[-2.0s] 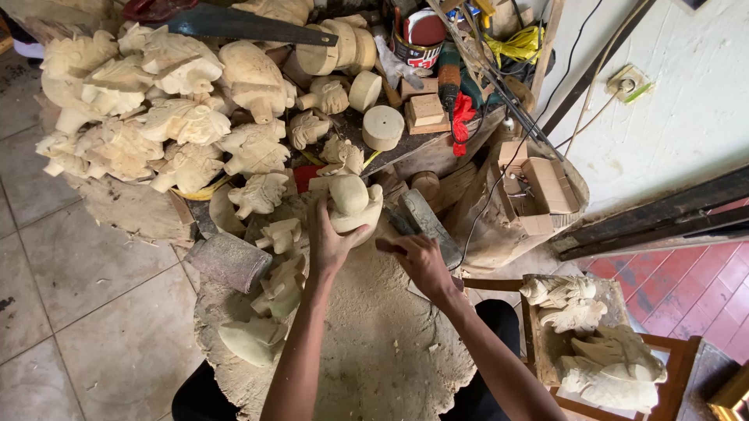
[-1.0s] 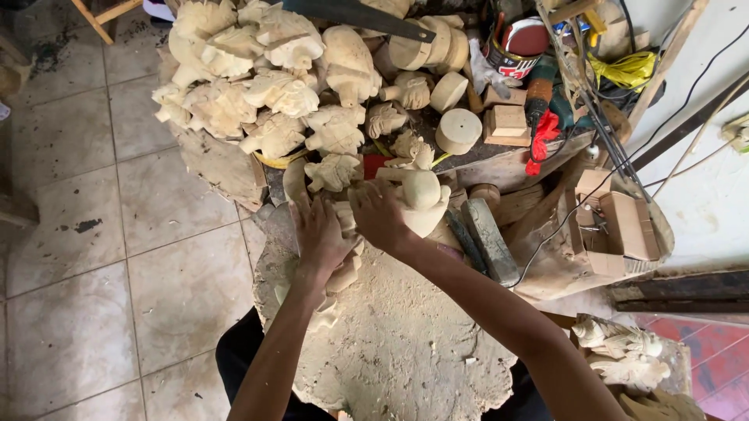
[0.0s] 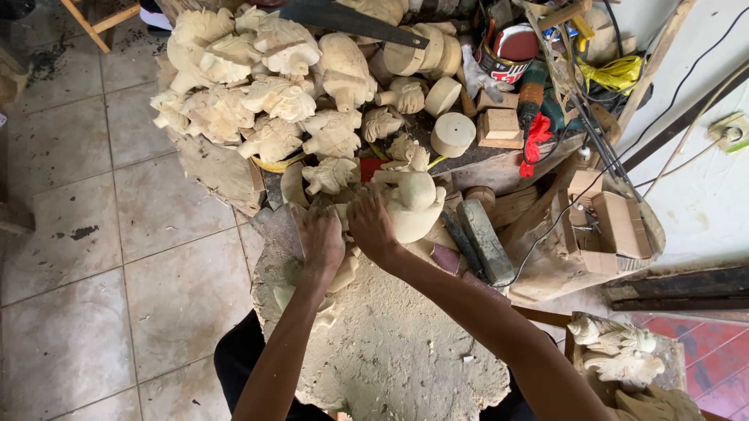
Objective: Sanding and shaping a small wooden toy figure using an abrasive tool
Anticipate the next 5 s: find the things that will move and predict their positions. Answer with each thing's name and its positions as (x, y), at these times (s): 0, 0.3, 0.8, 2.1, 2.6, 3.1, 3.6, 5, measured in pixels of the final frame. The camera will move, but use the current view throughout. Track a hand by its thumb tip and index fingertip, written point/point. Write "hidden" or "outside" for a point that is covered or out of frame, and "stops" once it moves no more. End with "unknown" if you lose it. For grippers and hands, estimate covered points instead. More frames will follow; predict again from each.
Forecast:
small angular wooden toy piece: (342, 216) (345, 217) (362, 217) (429, 260) (429, 257) (424, 258) (421, 254) (417, 250)
dark corded rotary tool: (463, 243) (463, 243) (463, 243) (460, 231) (477, 240) (475, 264) (464, 274) (459, 263)
left hand: (333, 229)/(331, 211) (344, 234)/(335, 212) (358, 235)/(346, 202) (435, 286)/(422, 243) (433, 280)/(422, 238) (428, 283)/(416, 239) (433, 274)/(419, 238) (428, 266)/(412, 237)
right hand: (351, 211)/(352, 205) (354, 212)/(355, 208) (367, 231)/(370, 207) (472, 264)/(472, 236) (488, 264)/(489, 241) (495, 288)/(482, 254) (475, 294)/(468, 264) (452, 271)/(447, 251)

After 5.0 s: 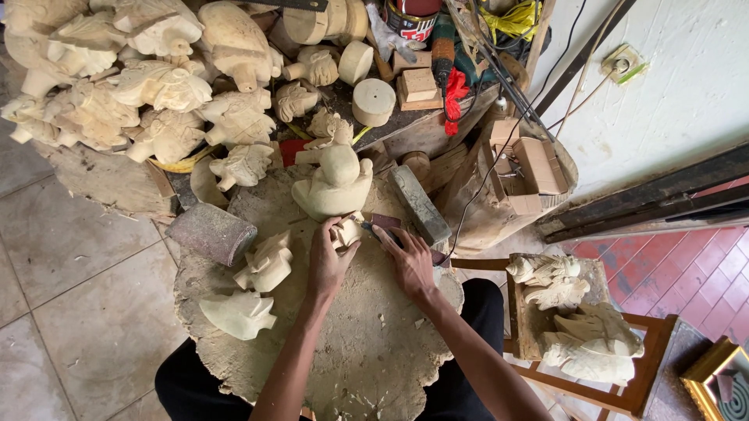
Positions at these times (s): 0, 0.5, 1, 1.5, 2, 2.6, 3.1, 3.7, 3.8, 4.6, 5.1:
left hand: (361, 245)/(339, 219) (361, 241)/(339, 216) (360, 243)/(338, 219) (359, 242)/(337, 221) (356, 243)/(339, 224) (358, 242)/(337, 222) (357, 245)/(328, 222) (351, 242)/(330, 217) (350, 242)/(333, 218) (352, 244)/(333, 241) (365, 258)/(349, 222)
right hand: (383, 246)/(375, 227) (384, 245)/(375, 227) (383, 248)/(373, 228) (387, 244)/(379, 227) (385, 246)/(377, 228) (382, 249)/(373, 231) (378, 251)/(369, 234) (391, 246)/(386, 224) (391, 246)/(387, 224) (391, 245)/(387, 227) (394, 234)/(387, 218)

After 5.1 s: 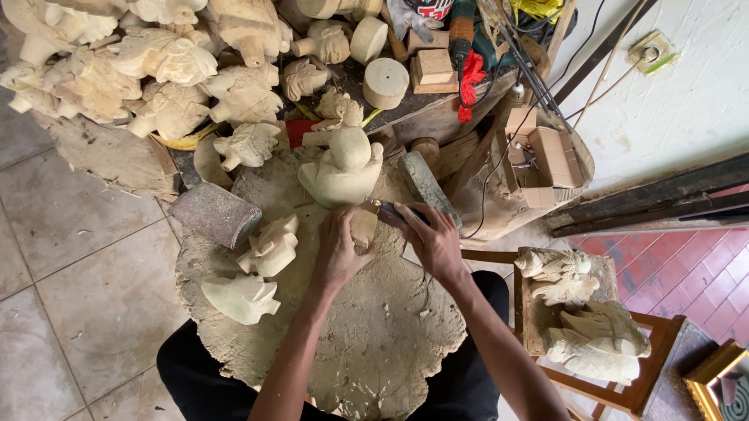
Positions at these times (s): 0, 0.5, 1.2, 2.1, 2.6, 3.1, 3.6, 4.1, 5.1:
dark corded rotary tool: (405, 214) (402, 211) (392, 229) stops
right hand: (405, 224)/(397, 206) (406, 216)/(398, 203) (390, 235)/(381, 221) (389, 241)/(382, 229) stops

